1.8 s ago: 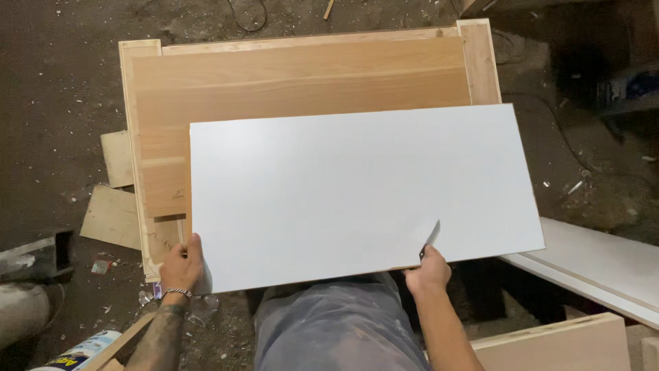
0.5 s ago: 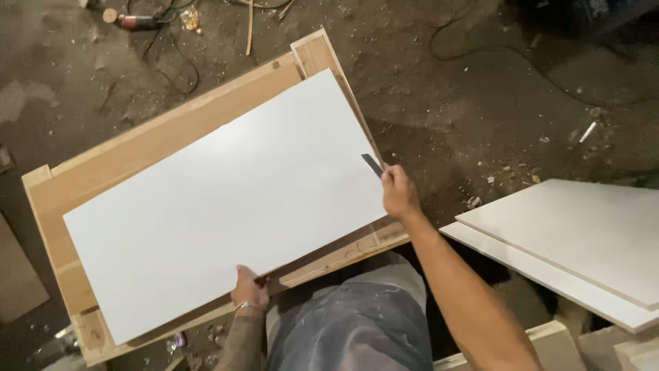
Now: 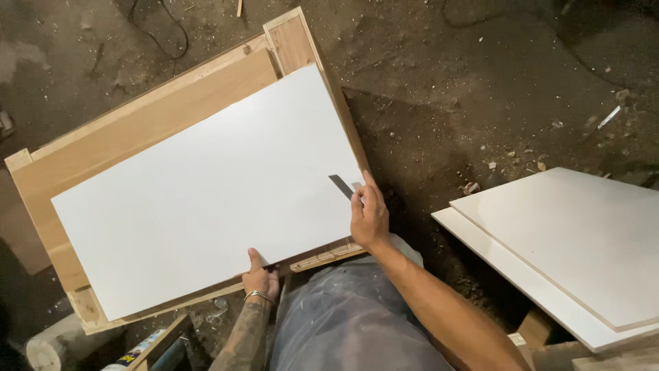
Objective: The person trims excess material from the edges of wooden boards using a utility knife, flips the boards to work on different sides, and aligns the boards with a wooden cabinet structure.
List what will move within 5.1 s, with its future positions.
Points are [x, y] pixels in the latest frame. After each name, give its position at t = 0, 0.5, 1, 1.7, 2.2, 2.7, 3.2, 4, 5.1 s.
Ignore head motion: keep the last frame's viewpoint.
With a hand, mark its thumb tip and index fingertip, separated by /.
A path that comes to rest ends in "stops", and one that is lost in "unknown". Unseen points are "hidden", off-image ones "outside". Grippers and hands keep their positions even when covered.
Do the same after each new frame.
white laminated board with wood edging: [214, 196] [240, 182] [269, 166] [255, 171] [225, 191] [220, 192] [220, 194] [227, 206] [224, 198]
dark utility knife blade: [343, 188] [352, 154] [384, 192] [393, 131] [333, 71] [338, 79] [354, 127] [383, 208] [388, 220]
left hand: [249, 243]/[258, 263] [264, 242]/[238, 274] [312, 117]/[271, 119] [316, 129]/[274, 118] [334, 215]/[284, 173] [334, 220]/[287, 174] [332, 233]/[285, 171] stops
right hand: [355, 198]/[356, 200] [368, 162]/[363, 161] [395, 200]/[394, 208] [406, 139]/[402, 137] [347, 60]/[338, 63] [354, 69]/[340, 72] [372, 121]/[356, 121] [407, 202]/[387, 206] [395, 230]/[390, 223]

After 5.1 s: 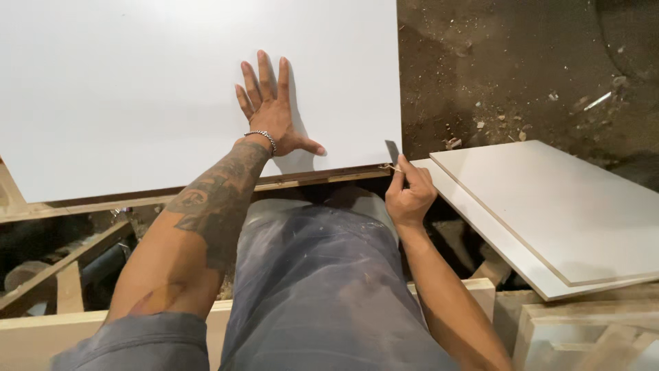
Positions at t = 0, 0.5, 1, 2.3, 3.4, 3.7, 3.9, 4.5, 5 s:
white laminated board with wood edging: [196, 77] [193, 77] [195, 75] [186, 76] [210, 80] [220, 84] [218, 78] [222, 78] [238, 76]
dark utility knife blade: [393, 154] [403, 150] [397, 149] [324, 160] [241, 177] [263, 169] [237, 170] [184, 176] [115, 183]
left hand: [328, 154]/[284, 58] [284, 162]/[273, 99] [223, 184]/[206, 145] [84, 176]/[45, 150] [40, 172]/outside [30, 161]/[4, 156] [26, 156]/[21, 164] [31, 155]/[36, 165] [31, 155]/[42, 162]
right hand: [399, 166]/[395, 157] [403, 163]/[405, 154] [408, 156]/[403, 149] [334, 174]/[334, 164] [246, 188]/[244, 180] [264, 182]/[264, 174] [244, 180]/[242, 173] [196, 187]/[192, 179] [130, 195]/[125, 187]

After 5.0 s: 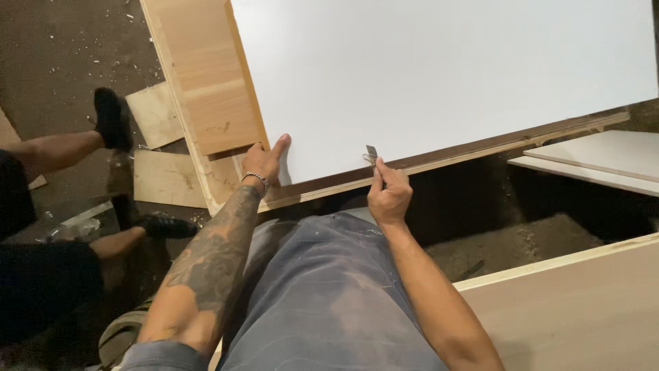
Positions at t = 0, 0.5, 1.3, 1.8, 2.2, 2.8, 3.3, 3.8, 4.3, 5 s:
white laminated board with wood edging: [448, 60] [437, 69] [428, 73] [432, 54] stops
dark utility knife blade: [373, 157] [316, 169] [290, 174] [374, 180] [410, 167] [275, 50] outside outside outside outside
left hand: [291, 138]/[271, 155] [239, 151]/[273, 172] [237, 159]/[283, 173] [225, 224]/[229, 235] [119, 251]/[105, 249] [187, 159]/[208, 172] [187, 159]/[202, 170] stops
right hand: [387, 167]/[387, 158] [329, 179]/[328, 171] [291, 189]/[291, 178] [374, 185]/[376, 173] [408, 172]/[409, 167] [280, 51]/[274, 46] outside outside outside outside

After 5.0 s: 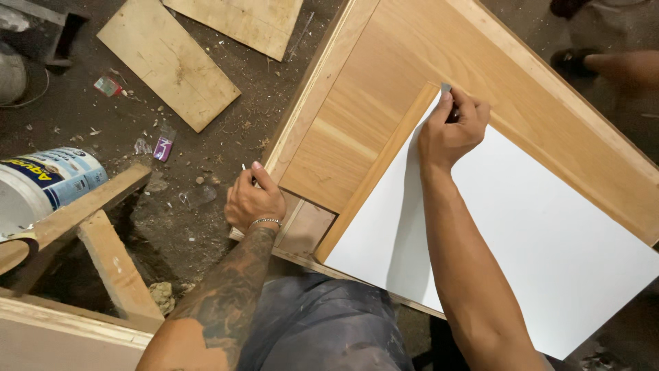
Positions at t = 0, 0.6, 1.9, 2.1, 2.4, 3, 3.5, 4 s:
right hand: [449, 96]/[449, 88] [458, 94]/[463, 86] [450, 95]/[452, 85] [451, 94]/[453, 81] [450, 92]/[452, 78] [447, 97]/[453, 86] [451, 92]/[454, 80] [445, 88]/[443, 77]

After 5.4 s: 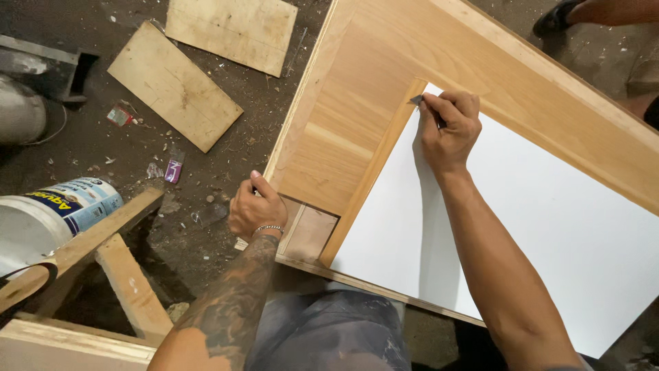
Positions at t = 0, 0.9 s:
dark utility knife blade: [418, 101] [389, 160]
right hand: [423, 103]/[423, 97] [395, 160]/[393, 158]

